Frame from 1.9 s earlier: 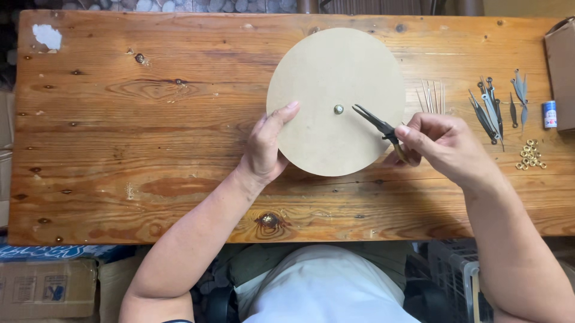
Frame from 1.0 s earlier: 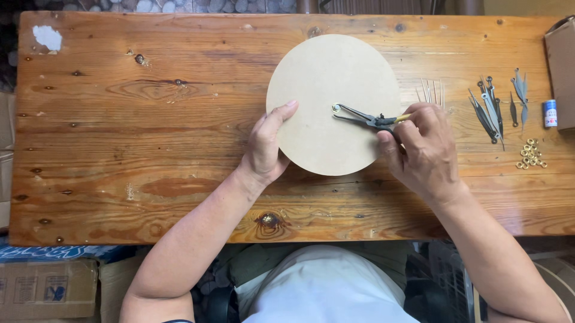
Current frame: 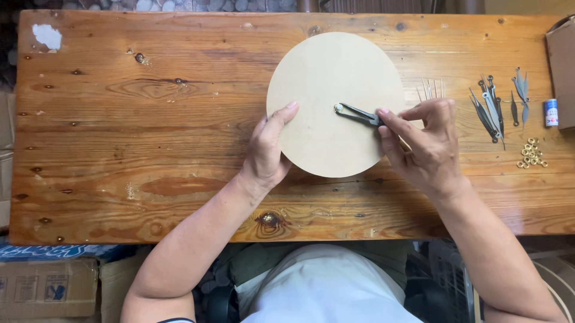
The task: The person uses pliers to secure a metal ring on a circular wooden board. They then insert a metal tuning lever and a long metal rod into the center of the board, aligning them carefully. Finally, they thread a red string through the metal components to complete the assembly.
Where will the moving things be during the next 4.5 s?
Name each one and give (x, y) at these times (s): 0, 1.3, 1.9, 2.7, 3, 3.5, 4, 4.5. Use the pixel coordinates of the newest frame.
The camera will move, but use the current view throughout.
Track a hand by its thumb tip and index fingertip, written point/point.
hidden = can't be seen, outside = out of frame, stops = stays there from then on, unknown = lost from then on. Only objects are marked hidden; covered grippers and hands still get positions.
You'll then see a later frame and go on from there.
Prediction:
round wooden board: (335, 105) (305, 92) (313, 97) (333, 101) (335, 102) (325, 93) (335, 107) (329, 115)
yellow-handled needle-nose pliers: (377, 120) (398, 132) (384, 162) (371, 159) stops
left hand: (301, 100)/(309, 99) (274, 89)/(282, 77) (273, 93)/(284, 77) (316, 144)/(314, 98) (322, 155)/(328, 103) (295, 144)/(301, 112) (234, 114)/(305, 83) (238, 90)/(306, 78)
right hand: (387, 127)/(378, 110) (395, 132)/(405, 126) (388, 149)/(395, 142) (337, 113)/(341, 108) (339, 113)/(342, 110) (384, 83)/(399, 70) (391, 78)/(377, 73) (380, 94)/(367, 74)

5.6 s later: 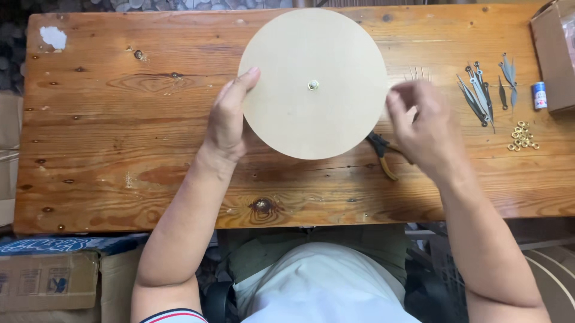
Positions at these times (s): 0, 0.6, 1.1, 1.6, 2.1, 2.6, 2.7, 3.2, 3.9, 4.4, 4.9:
round wooden board: (313, 84) (318, 100) (314, 124) (317, 134) (319, 136) (327, 137) stops
yellow-handled needle-nose pliers: (380, 145) (388, 153) (545, 161) (574, 163) outside stops
short black clock hand: (502, 93) (502, 93) (502, 93) (502, 93) (502, 93) (502, 93) (502, 93) (502, 93) (504, 94) (513, 89) (536, 84)
left hand: (261, 64)/(276, 67) (270, 88)/(273, 75) (270, 115)/(276, 103) (275, 127)/(281, 115) (285, 134)/(271, 142) (292, 136)/(263, 150) (294, 137)/(263, 149) (293, 137)/(262, 152) (292, 136)/(262, 150) stops
right hand: (389, 97)/(392, 90) (383, 155)/(386, 146) (527, 164)/(542, 157) (555, 165)/(564, 160) (555, 143)/(560, 142) (521, 103)/(527, 103) (524, 98)/(529, 100) (519, 89)/(524, 91) (505, 108)/(513, 110) (516, 103)/(524, 105) (517, 97)/(531, 102)

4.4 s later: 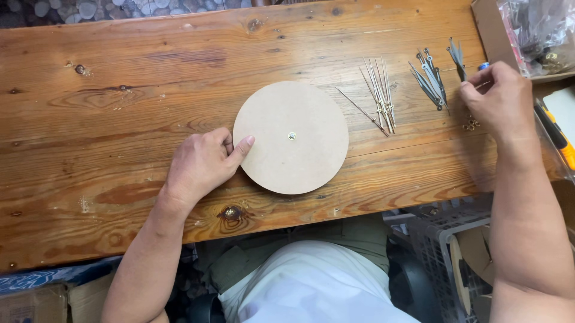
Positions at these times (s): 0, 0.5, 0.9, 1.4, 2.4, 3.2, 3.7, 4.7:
short black clock hand: (461, 72) (475, 66) (425, 88) (342, 114) (317, 129) (309, 121) stops
left hand: (252, 141)/(226, 156) (247, 139)/(225, 156) (239, 123)/(225, 138) (317, 128)/(321, 133) (298, 135)/(299, 145) (294, 128)/(290, 136) stops
right hand: (466, 85)/(473, 87) (462, 80)/(474, 84) (418, 97)/(429, 108) (337, 121)/(342, 128) (333, 125)/(330, 115) (463, 65)/(472, 68) (466, 68)/(470, 69) (470, 69)/(473, 73)

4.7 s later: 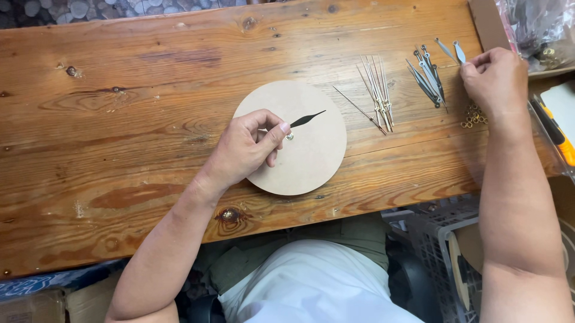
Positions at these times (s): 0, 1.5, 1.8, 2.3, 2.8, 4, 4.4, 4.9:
short black clock hand: (305, 119) (301, 123) (296, 128) (305, 131) (306, 135) (299, 137) stops
left hand: (288, 127)/(285, 137) (283, 127)/(287, 141) (277, 127)/(286, 141) (279, 130)/(287, 127) (282, 135)/(289, 135) stops
right hand: (467, 66)/(469, 69) (317, 134)/(310, 115) (313, 125)/(308, 127) (318, 131)/(319, 134) (319, 134)/(319, 139) (296, 138)/(292, 134) (295, 139)/(292, 134) (298, 136)/(296, 132)

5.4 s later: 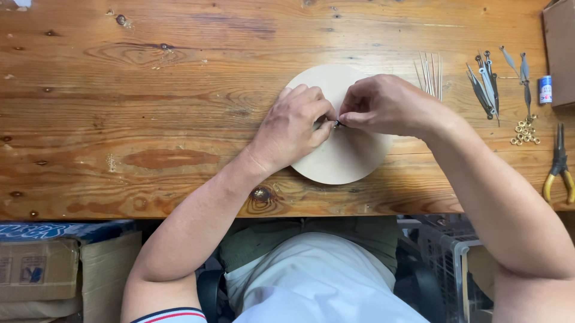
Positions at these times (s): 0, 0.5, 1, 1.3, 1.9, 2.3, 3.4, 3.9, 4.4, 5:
short black clock hand: (349, 125) (352, 125) (352, 124) (352, 124) (351, 126) (351, 128) (350, 124) (349, 122) (350, 123) (362, 126)
left hand: (330, 124)/(328, 123) (331, 125)/(330, 125) (330, 126)/(327, 129) (330, 127)/(328, 129) (327, 125)/(325, 129) (325, 127)/(320, 135) (314, 132)/(319, 143) (314, 131)/(319, 146) (317, 133)/(319, 146) (335, 147)/(325, 103)
right hand: (346, 119)/(348, 121) (338, 118)/(345, 119) (336, 116)/(347, 116) (337, 116)/(346, 116) (343, 118)/(346, 120) (343, 118)/(346, 118) (344, 116)/(346, 118) (343, 116)/(346, 120) (344, 116)/(345, 118) (353, 117)/(361, 94)

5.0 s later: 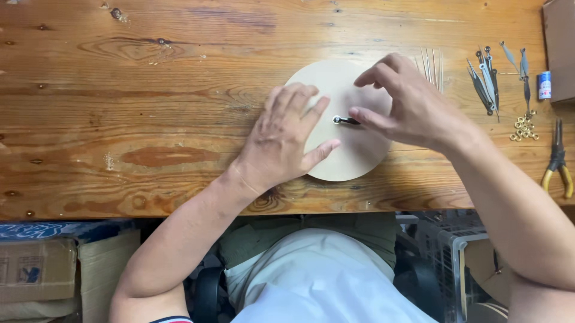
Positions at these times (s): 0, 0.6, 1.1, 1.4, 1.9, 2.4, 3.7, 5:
round wooden board: (335, 120) (342, 120) (348, 119) (348, 120) (342, 123) stops
left hand: (335, 145)/(325, 100) (316, 185)/(305, 84) (327, 169)/(299, 78) (327, 168)/(299, 80) (317, 190)/(305, 96) (320, 191)/(307, 96) (322, 190)/(309, 96) (309, 139)/(300, 91)
right hand: (354, 114)/(362, 91) (396, 129)/(396, 105) (420, 119)/(408, 108) (419, 119)/(408, 108) (394, 135)/(397, 106) (370, 140)/(374, 112) (362, 128)/(363, 117) (499, 111)/(501, 113)

